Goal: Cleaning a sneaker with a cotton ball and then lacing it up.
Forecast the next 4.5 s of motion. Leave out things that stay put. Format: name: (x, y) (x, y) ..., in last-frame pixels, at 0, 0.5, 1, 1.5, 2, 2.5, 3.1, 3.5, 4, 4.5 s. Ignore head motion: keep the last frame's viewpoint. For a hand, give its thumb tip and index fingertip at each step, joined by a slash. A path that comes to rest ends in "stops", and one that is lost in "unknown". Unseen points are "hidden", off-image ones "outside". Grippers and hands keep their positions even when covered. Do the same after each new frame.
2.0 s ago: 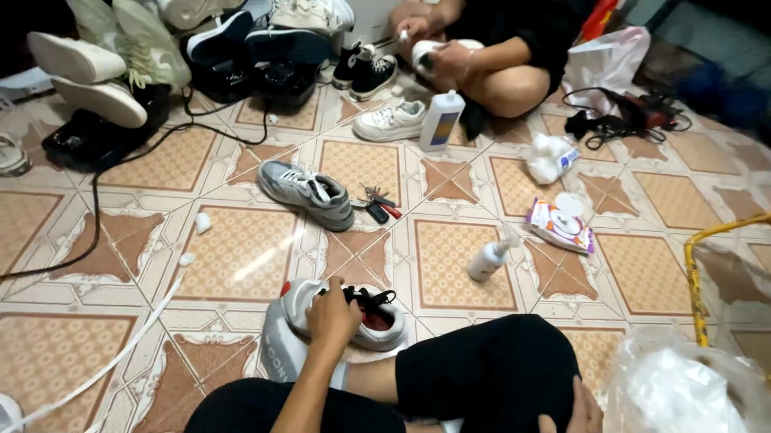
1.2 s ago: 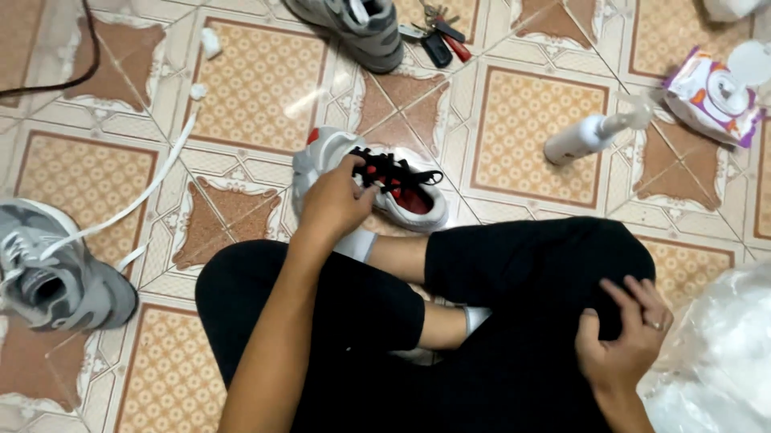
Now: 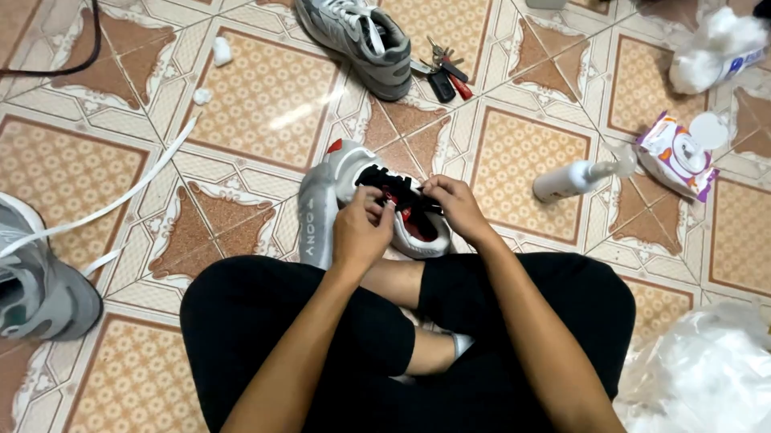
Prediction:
white sneaker with black laces and red lining: (388, 197) (392, 197) (396, 200) (395, 198) (401, 199) (404, 203) (396, 206) (393, 204) (399, 191) (408, 194)
left hand: (392, 208)/(381, 197) (385, 204)/(382, 198) (387, 199)/(385, 194) (384, 197)/(382, 199) (393, 198)/(386, 193) (397, 209)/(393, 196) (398, 215)/(394, 201) (398, 216)/(394, 202) (398, 213)/(394, 200) (401, 221)/(393, 194)
right hand: (423, 186)/(421, 190) (427, 184)/(424, 184) (416, 192)/(416, 180) (422, 186)/(418, 187) (428, 175)/(421, 180) (417, 189)/(414, 197) (421, 185)/(423, 197) (430, 183)/(429, 193) (446, 180)/(441, 191) (433, 180)/(429, 190)

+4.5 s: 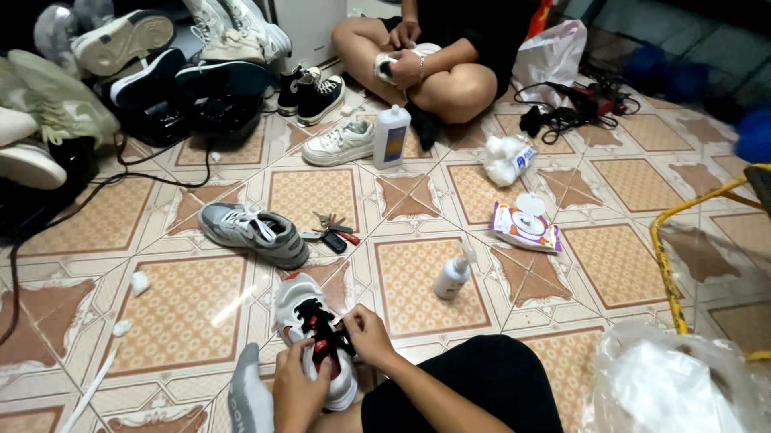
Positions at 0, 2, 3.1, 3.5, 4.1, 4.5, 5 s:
white sneaker with black laces and red lining: (316, 337) (359, 253) stops
gray sneaker with white laces: outside outside outside outside (328, 363) (331, 371) (345, 367)
right hand: (345, 315)/(346, 325) (367, 289)/(369, 281) (306, 420)/(306, 377) (320, 432)/(330, 394) (382, 369)/(380, 340) (350, 381)/(362, 371) (372, 369)/(377, 385)

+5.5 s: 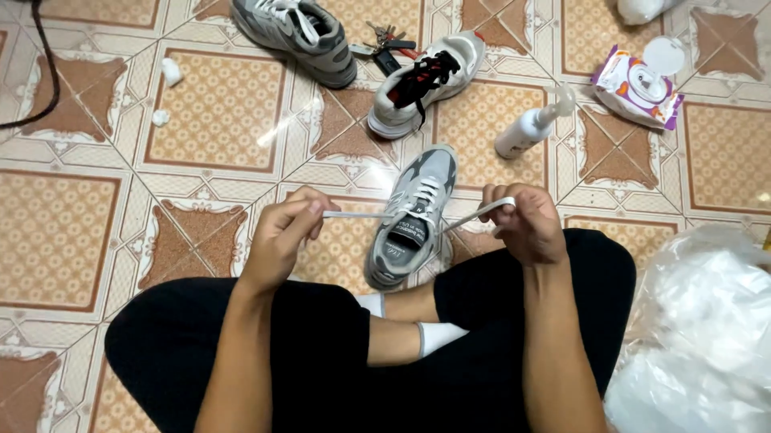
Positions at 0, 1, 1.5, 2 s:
gray sneaker with white laces: (412, 216) (386, 224) (382, 212) (379, 202)
left hand: (318, 202)/(312, 241) (127, 168)/(173, 209) (211, 170)/(221, 191) (371, 223)/(365, 221)
right hand: (518, 193)/(508, 217) (632, 168)/(618, 167) (542, 195)/(538, 197) (408, 217)/(408, 226)

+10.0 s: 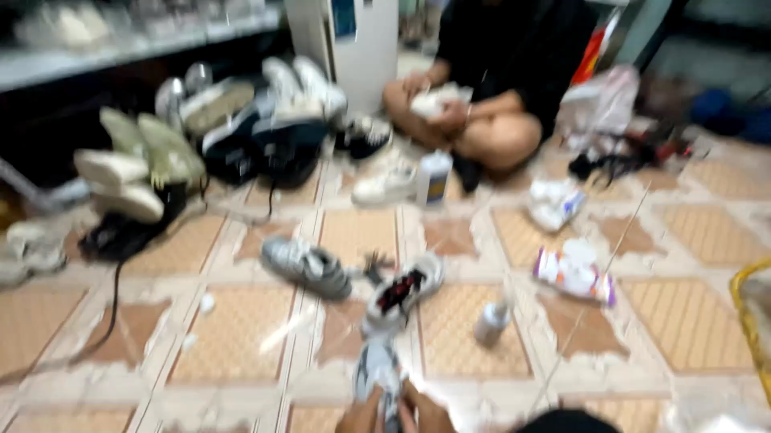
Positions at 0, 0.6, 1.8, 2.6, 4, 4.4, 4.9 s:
left hand: (381, 414)/(380, 385) (383, 395)/(363, 385) (398, 400)/(392, 386) (385, 385)/(387, 382) (387, 393)/(387, 390) (390, 398)/(393, 387) (380, 396)/(375, 388)
right hand: (400, 404)/(401, 382) (393, 393)/(405, 377) (394, 394)/(390, 389) (397, 397)/(396, 386) (392, 403)/(392, 407) (393, 397)/(396, 400) (404, 393)/(405, 397)

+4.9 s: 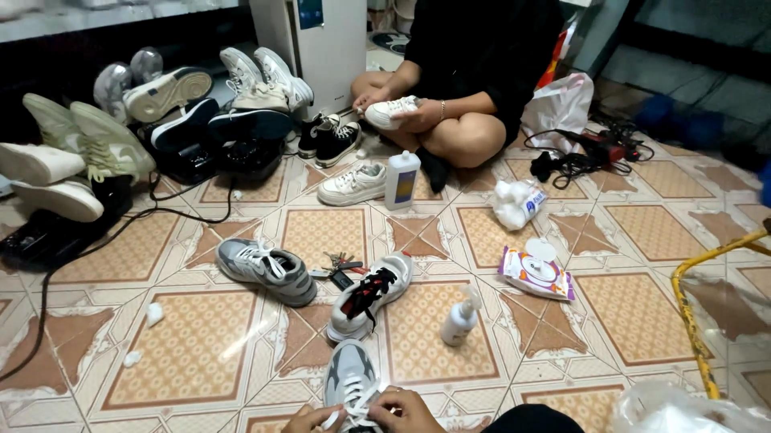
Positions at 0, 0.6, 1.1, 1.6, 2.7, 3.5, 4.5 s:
gray sneaker with white laces: (354, 395) (357, 401) (353, 406) (353, 421) (318, 416) (331, 410) (330, 414)
left hand: (345, 410)/(340, 402) (338, 423)/(334, 421) outside/(338, 422) outside/(324, 425) outside/(290, 421) outside outside
right hand: (369, 409)/(371, 412) (385, 409)/(386, 412) (366, 404)/(375, 412) (379, 391)/(379, 402) (371, 411)/(370, 417) outside/(368, 417) outside/(365, 419)

